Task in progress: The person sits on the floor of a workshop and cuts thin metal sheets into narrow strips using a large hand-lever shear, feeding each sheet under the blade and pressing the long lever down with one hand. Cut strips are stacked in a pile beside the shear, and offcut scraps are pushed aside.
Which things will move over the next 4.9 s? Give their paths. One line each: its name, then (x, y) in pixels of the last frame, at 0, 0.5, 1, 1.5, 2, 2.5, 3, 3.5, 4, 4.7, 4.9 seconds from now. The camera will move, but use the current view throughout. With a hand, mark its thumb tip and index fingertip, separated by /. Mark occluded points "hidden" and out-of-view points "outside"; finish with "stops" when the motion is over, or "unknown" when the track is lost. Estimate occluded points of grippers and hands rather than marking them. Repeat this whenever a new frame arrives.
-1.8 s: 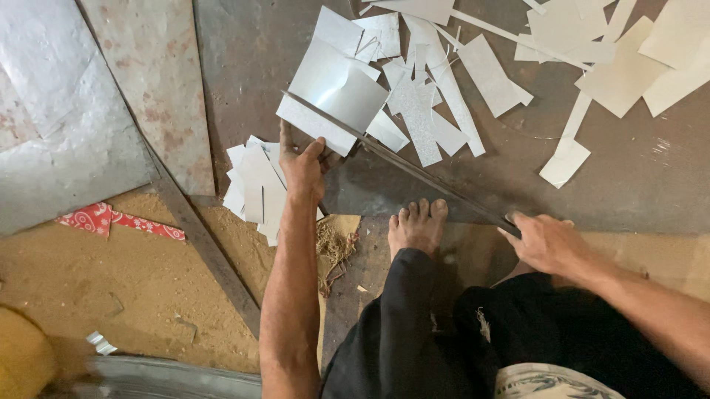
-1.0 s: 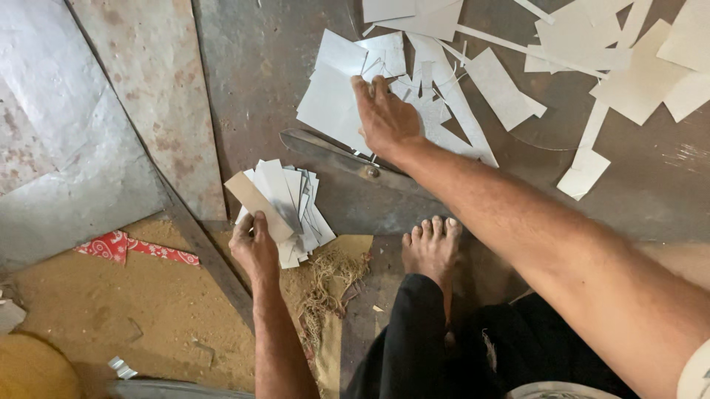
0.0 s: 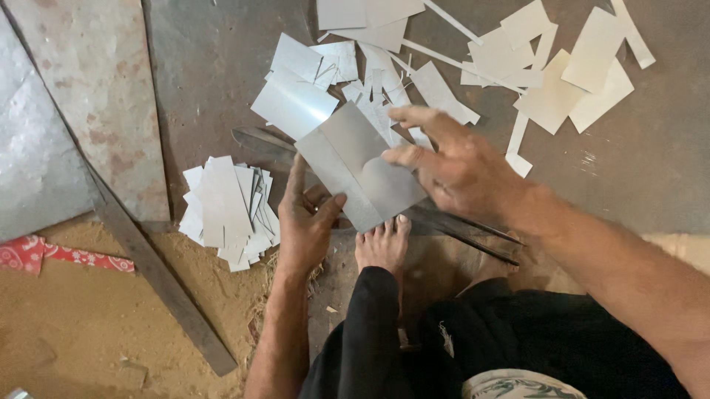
large iron lever shears: (433, 218) (433, 218) (371, 196) (360, 180) (364, 183) (358, 182) (358, 181) (357, 182) stops
narrow metal strip: (336, 181) (332, 176) (255, 162) (201, 127) (248, 135) (253, 140) (253, 141) (277, 153) (222, 215) (298, 178) (327, 174)
rectangular thin metal sheet: (368, 158) (356, 150) (277, 135) (212, 100) (264, 106) (268, 111) (269, 114) (295, 130) (294, 130) (338, 133) (352, 158)
left hand: (343, 196)/(303, 151) (342, 198)/(289, 156) (270, 181)/(210, 157) (214, 144)/(150, 122) (260, 149)/(207, 126) (265, 152)/(213, 131) (263, 156)/(218, 132) (282, 168)/(241, 145) (244, 220)/(202, 202) (298, 195)/(282, 170) (332, 190)/(308, 156)
right hand: (407, 161)/(383, 158) (392, 197)/(369, 188) (437, 232)/(442, 214) (487, 268)/(468, 250) (495, 269)/(501, 266) (470, 259)/(471, 231) (468, 245)/(472, 230) (466, 247)/(472, 236) (362, 173)/(365, 147) (365, 163)/(363, 152) (378, 190)/(369, 176)

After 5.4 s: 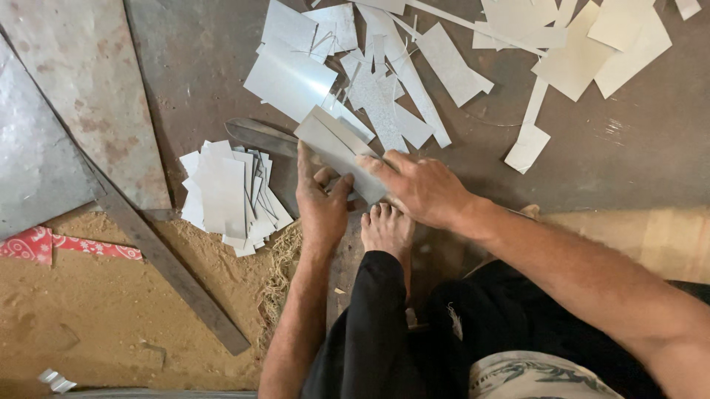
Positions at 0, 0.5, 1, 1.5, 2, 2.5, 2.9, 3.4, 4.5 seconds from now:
large iron lever shears: (261, 135) (379, 177) (369, 174) (372, 170) (364, 168) (363, 169) (364, 168) (365, 168) (382, 178)
narrow metal strip: (336, 158) (295, 153) (189, 121) (245, 122) (249, 126) (248, 129) (275, 141) (245, 145) (273, 160)
rectangular thin metal sheet: (346, 135) (309, 137) (194, 107) (252, 107) (254, 108) (256, 110) (286, 122) (304, 128) (304, 128)
left hand: (346, 179)/(296, 145) (307, 174)/(252, 142) (205, 143)/(140, 126) (259, 142)/(206, 119) (262, 143)/(210, 124) (260, 146)/(217, 122) (285, 157)/(242, 133) (251, 167)/(231, 146) (257, 181)/(259, 163)
right hand: (385, 192)/(361, 156) (423, 208)/(427, 184) (506, 253)/(490, 243) (508, 246)/(495, 224) (478, 241)/(479, 223) (480, 231)/(483, 216) (472, 233)/(476, 208) (474, 230)/(479, 214) (480, 238)/(483, 220)

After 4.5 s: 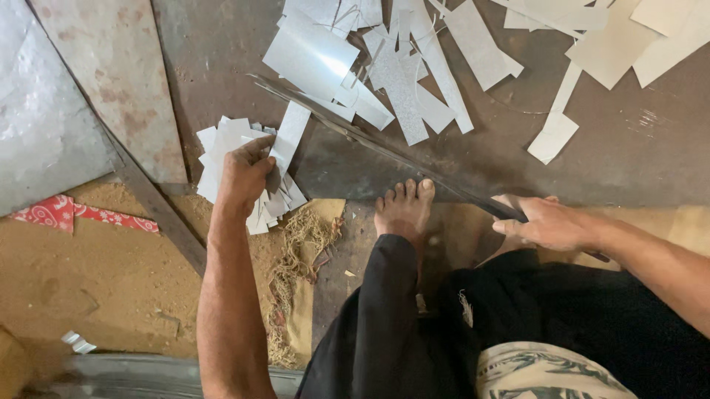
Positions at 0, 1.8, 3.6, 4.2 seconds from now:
large iron lever shears: (399, 162) outside outside (386, 130)
right hand: (496, 228)/(499, 210) (619, 367)/(647, 371) outside (382, 166)/(382, 153)

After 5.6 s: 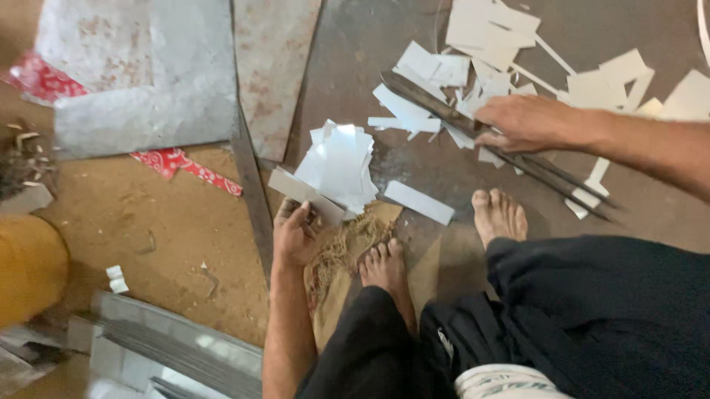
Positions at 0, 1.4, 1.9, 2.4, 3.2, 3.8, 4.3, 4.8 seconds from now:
large iron lever shears: (477, 132) (375, 98) stops
stack of metal strips: (306, 196) (325, 234) (320, 229) (323, 236) (321, 246) (326, 243) (332, 233) (322, 240)
narrow metal strip: hidden hidden hidden hidden hidden (362, 187) (360, 186) (344, 202)
left hand: (307, 202)/(307, 194) (301, 220)/(324, 211) (280, 225)/(323, 203) (297, 225)/(323, 217) (309, 227)/(320, 227) (315, 228)/(325, 230) (315, 219)/(331, 214) (306, 225)/(327, 222)
right hand: (477, 144)/(482, 125) (362, 160)/(362, 158) (356, 166)/(348, 154) (369, 160)/(362, 148) (393, 191)/(387, 174) (379, 175)/(369, 154) (377, 197)/(377, 187) (378, 211)/(381, 211)

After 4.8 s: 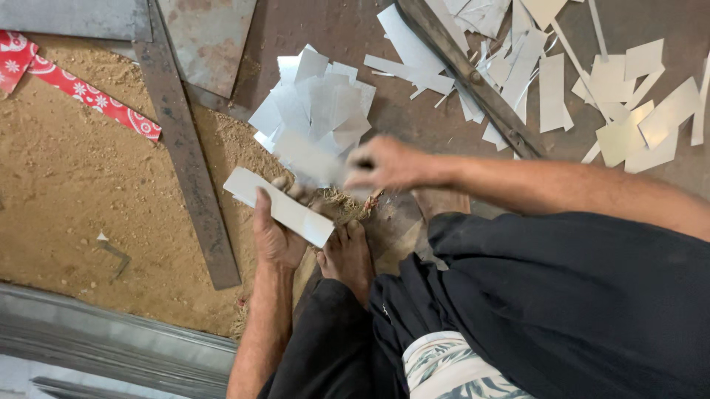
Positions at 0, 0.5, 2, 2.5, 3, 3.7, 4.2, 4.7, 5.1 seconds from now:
stack of metal strips: (278, 207) (264, 215) (278, 211) (282, 212) (279, 211) (289, 208) (275, 209) (270, 211) (279, 211)
narrow metal strip: hidden hidden (338, 131) (337, 134) (336, 132) (327, 145) (330, 155) hidden hidden
left hand: (259, 188)/(284, 181) (261, 192)/(272, 189) (272, 197)/(284, 196) (278, 192)/(294, 185) (273, 196)/(283, 184) (276, 198)/(299, 183) (267, 194)/(284, 185) (269, 199)/(280, 192) (272, 194)/(292, 180)
right hand: (354, 178)/(354, 176) (348, 143)/(353, 139) (355, 106)/(351, 106) (338, 126)/(328, 130) (350, 108)/(338, 109) (338, 146)/(335, 135) (346, 161)/(351, 149) (349, 122)/(347, 122) (344, 154)/(341, 108)

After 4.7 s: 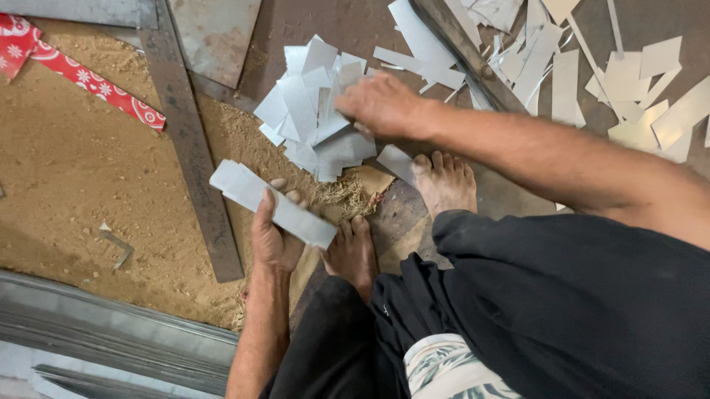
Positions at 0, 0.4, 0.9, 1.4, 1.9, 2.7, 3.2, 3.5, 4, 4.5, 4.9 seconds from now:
stack of metal strips: (273, 204) (283, 204) (276, 211) (295, 207) (293, 201) (288, 208) (289, 202) (311, 191) (305, 187) (305, 188) (311, 198)
narrow metal strip: hidden (352, 107) (355, 117) (366, 117) (328, 190) hidden hidden hidden hidden hidden hidden
narrow metal strip: hidden hidden hidden hidden hidden (375, 104) (401, 103) (371, 157) (371, 172) (371, 176) (345, 200)
left hand: (272, 191)/(284, 185) (276, 187)/(296, 173) (270, 186)/(287, 183) (301, 189)/(316, 193) (278, 188)/(309, 182) (289, 192)/(303, 192) (292, 186)/(308, 186) (324, 189)/(334, 172) (341, 194)/(330, 174) (340, 199)/(331, 177) (331, 205)/(341, 181)
right hand: (355, 115)/(353, 115) (350, 148)/(347, 100) (348, 89)/(352, 80) (376, 102)/(393, 71) (344, 114)/(347, 99) (378, 64)/(377, 56) (401, 40)/(399, 32) (364, 107)/(359, 100) (354, 133)/(348, 120) (351, 138)/(347, 127) (341, 160)/(340, 149)

